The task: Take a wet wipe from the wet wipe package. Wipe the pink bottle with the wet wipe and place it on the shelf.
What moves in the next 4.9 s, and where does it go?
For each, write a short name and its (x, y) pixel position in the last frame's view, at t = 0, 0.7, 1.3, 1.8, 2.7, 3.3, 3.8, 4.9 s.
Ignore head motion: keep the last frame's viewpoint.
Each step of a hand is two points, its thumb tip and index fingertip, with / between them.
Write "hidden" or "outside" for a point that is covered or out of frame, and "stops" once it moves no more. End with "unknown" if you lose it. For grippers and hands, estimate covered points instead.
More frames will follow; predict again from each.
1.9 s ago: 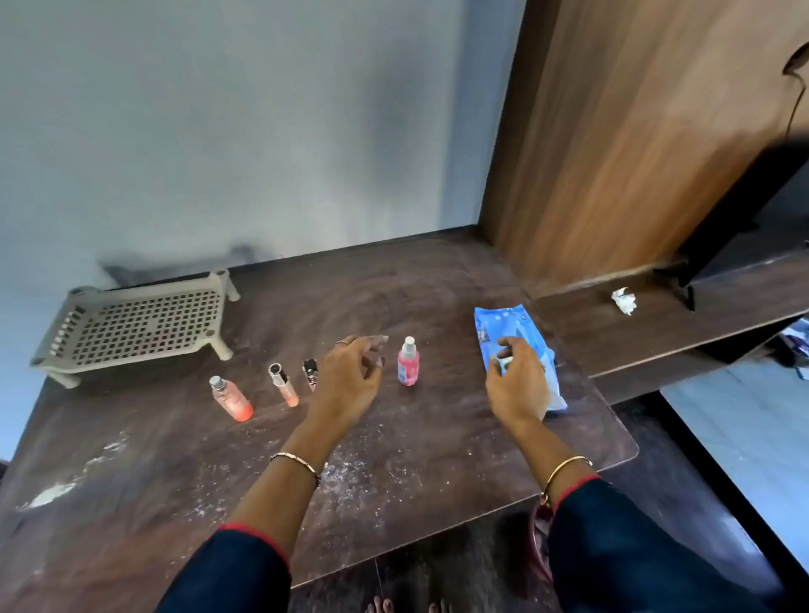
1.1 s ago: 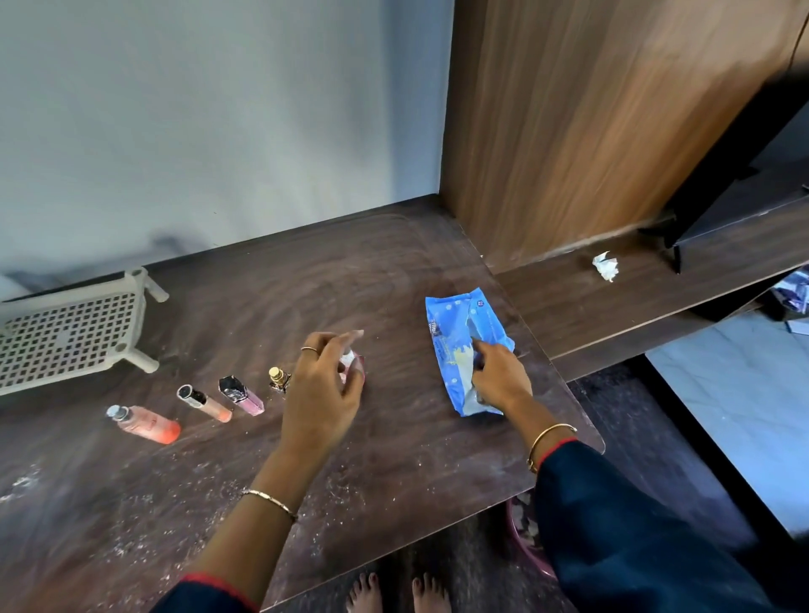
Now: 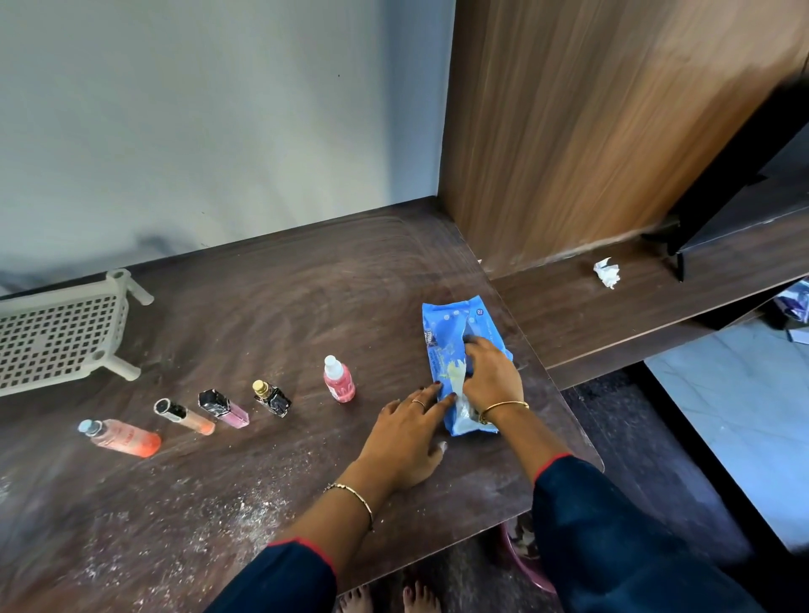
white wet wipe: hidden hidden (487, 329) (415, 348) (297, 395) (209, 451) (211, 492) (266, 502)
pink bottle with white spray top: (339, 380) (339, 380) (339, 380) (339, 380) (289, 415) (207, 448) (207, 482) (284, 497)
left hand: (447, 439)/(455, 386) (440, 444)/(447, 395) (444, 439)/(451, 391) (331, 362)/(324, 339) (235, 426)/(226, 413) (123, 467)/(123, 450) (131, 498)/(127, 478) (261, 498)/(261, 485)
right hand: (469, 371)/(460, 344) (464, 344)/(454, 330) (489, 337)/(498, 333) (413, 356)/(410, 341) (298, 397)/(293, 382) (220, 468)/(199, 450) (222, 506)/(205, 486) (273, 511)/(273, 503)

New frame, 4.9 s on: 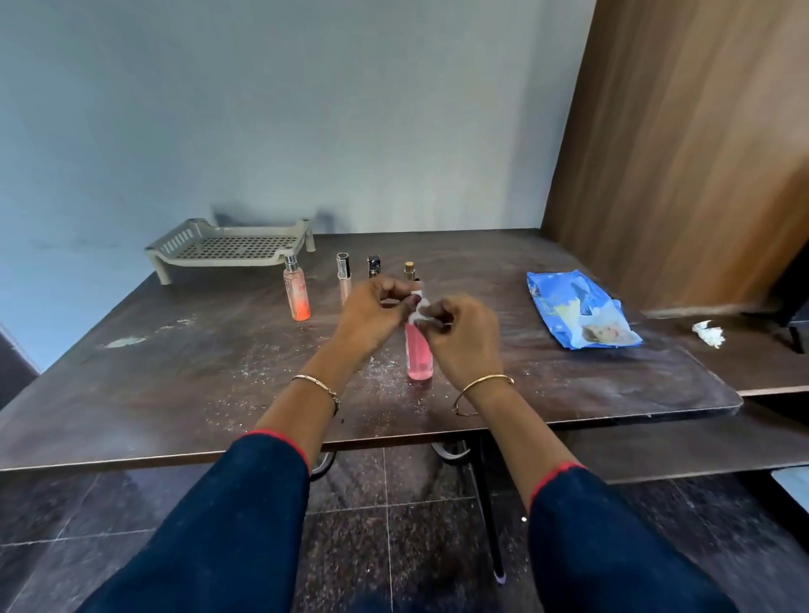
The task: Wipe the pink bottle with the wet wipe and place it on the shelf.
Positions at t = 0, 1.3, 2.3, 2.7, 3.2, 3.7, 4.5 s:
white wet wipe: (418, 312) (409, 316) (384, 332) (379, 377) (376, 363) (375, 335) (361, 359)
pink bottle with white spray top: (418, 343) (406, 342) (383, 343) (379, 339) (372, 340) (369, 341) (356, 341)
left hand: (418, 302)/(420, 292) (410, 297)/(414, 287) (390, 302)/(390, 288) (381, 303)/(388, 287) (371, 301)/(378, 289) (367, 305)/(370, 290) (354, 307)/(361, 289)
right hand: (422, 322)/(422, 316) (427, 331)/(419, 327) (408, 342)/(394, 338) (390, 373)/(383, 368) (389, 368)/(382, 365) (389, 341)/(380, 340) (379, 366)/(366, 363)

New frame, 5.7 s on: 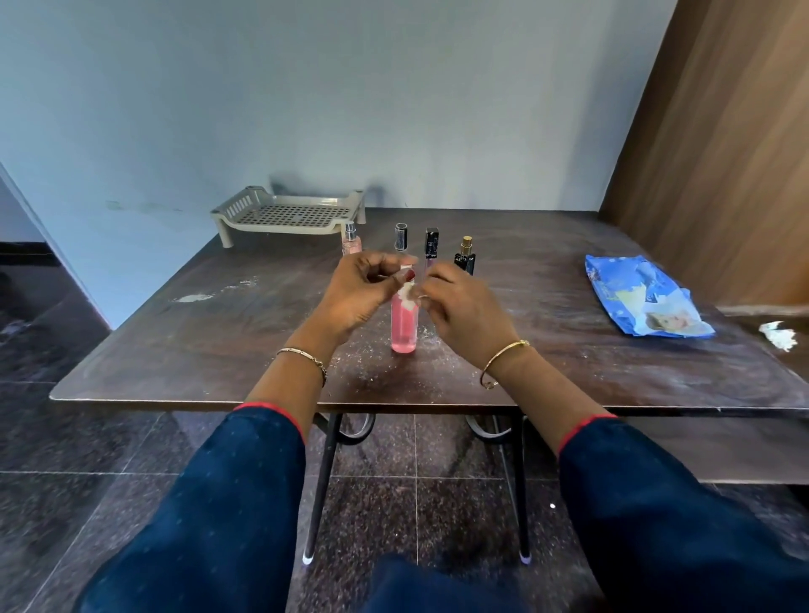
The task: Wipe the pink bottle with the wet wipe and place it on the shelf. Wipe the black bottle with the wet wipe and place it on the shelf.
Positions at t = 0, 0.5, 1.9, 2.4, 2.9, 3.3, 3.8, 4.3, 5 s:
white wet wipe: (408, 292) (409, 351) (376, 269) (356, 269) (364, 266) (375, 271) (448, 293) (497, 299) (582, 335)
pink bottle with white spray top: (404, 316) (398, 313) (296, 196) (312, 195) (320, 201) stops
black bottle with gold top: (465, 259) (465, 259) (465, 259) (465, 259) (465, 259) (465, 259) (465, 259) (472, 275) (559, 341)
left hand: (411, 277)/(416, 261) (400, 272)/(409, 260) (287, 153)/(282, 146) (313, 165)/(306, 161) (322, 169)/(320, 169) (336, 145)/(335, 142) (466, 232)/(469, 223) (477, 243)/(481, 242) (561, 307)/(574, 300)
right hand: (429, 301)/(417, 298) (419, 347)/(406, 342) (382, 275)/(374, 270) (367, 273)/(355, 265) (376, 273)/(364, 266) (381, 274)/(375, 271) (454, 296)/(449, 294) (504, 304)/(505, 297) (592, 346)/(587, 328)

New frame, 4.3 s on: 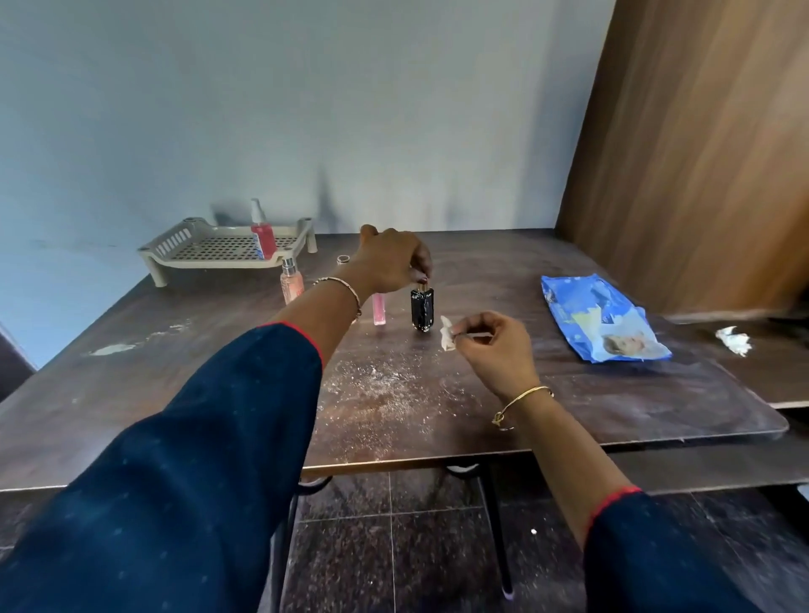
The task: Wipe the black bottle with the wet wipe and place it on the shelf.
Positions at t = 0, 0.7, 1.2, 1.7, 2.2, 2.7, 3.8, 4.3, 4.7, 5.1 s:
white wet wipe: (446, 334) (535, 372) (504, 386) (513, 357) (510, 361) (512, 369) (529, 380) (487, 391) (508, 401) (490, 395)
black bottle with gold top: (422, 306) (511, 375) (509, 372) (506, 374) (507, 377) (507, 377) (509, 371) (507, 362) (506, 372) (507, 362)
left hand: (424, 273)/(429, 271) (511, 342)/(525, 334) (517, 341)/(519, 334) (516, 336)/(515, 330) (517, 338)/(515, 333) (517, 340)/(517, 335) stops
right hand: (454, 338)/(453, 333) (547, 383)/(539, 366) (523, 399)/(506, 387) (531, 369)/(515, 361) (532, 371)/(516, 359) (531, 384)/(516, 369) (553, 390)/(546, 389) (511, 393)/(509, 396) (529, 403)/(528, 407) (510, 405)/(512, 410)

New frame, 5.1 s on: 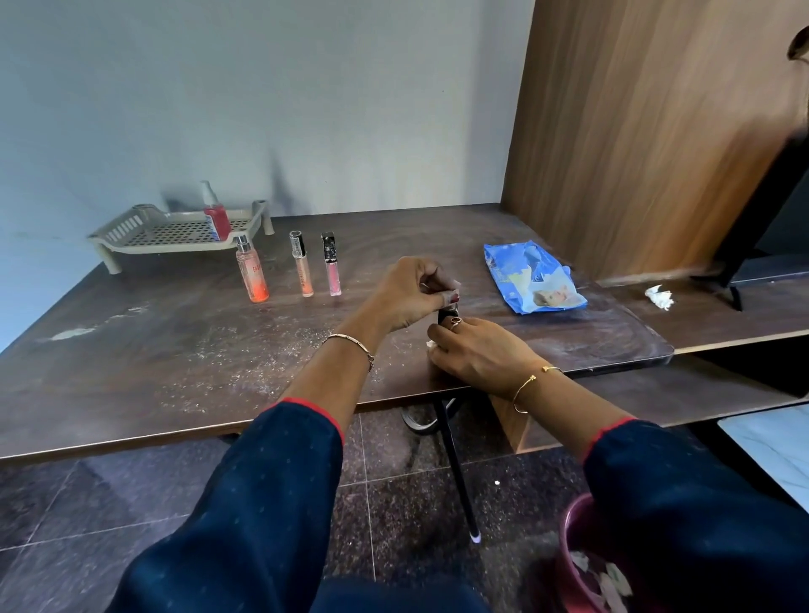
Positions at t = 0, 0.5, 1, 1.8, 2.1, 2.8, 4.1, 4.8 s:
white wet wipe: (431, 344) (432, 346) (469, 308) (441, 339) (439, 344) (435, 350) (441, 336) (451, 339)
right hand: (448, 350)/(451, 356) (447, 350)/(450, 355) (492, 316)/(483, 317) (459, 335)/(455, 340) (456, 342)/(458, 347) (450, 350)/(451, 354) (463, 346)/(459, 343) (474, 340)/(468, 342)

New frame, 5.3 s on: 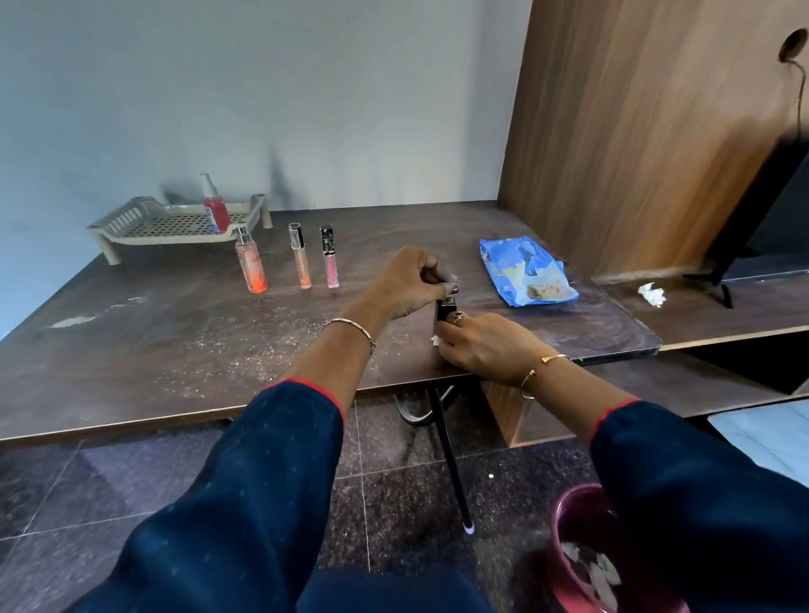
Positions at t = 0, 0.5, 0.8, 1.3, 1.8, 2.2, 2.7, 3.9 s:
white wet wipe: (435, 340) (435, 340) (436, 340) (477, 329) (452, 314) (450, 303) (449, 317) (446, 342)
right hand: (452, 343)/(459, 348) (466, 308)/(458, 306) (454, 343)/(455, 344) (491, 331)/(489, 336) (453, 324)/(458, 323) (451, 308)/(457, 309) (450, 322)/(459, 317) (449, 343)/(460, 344)

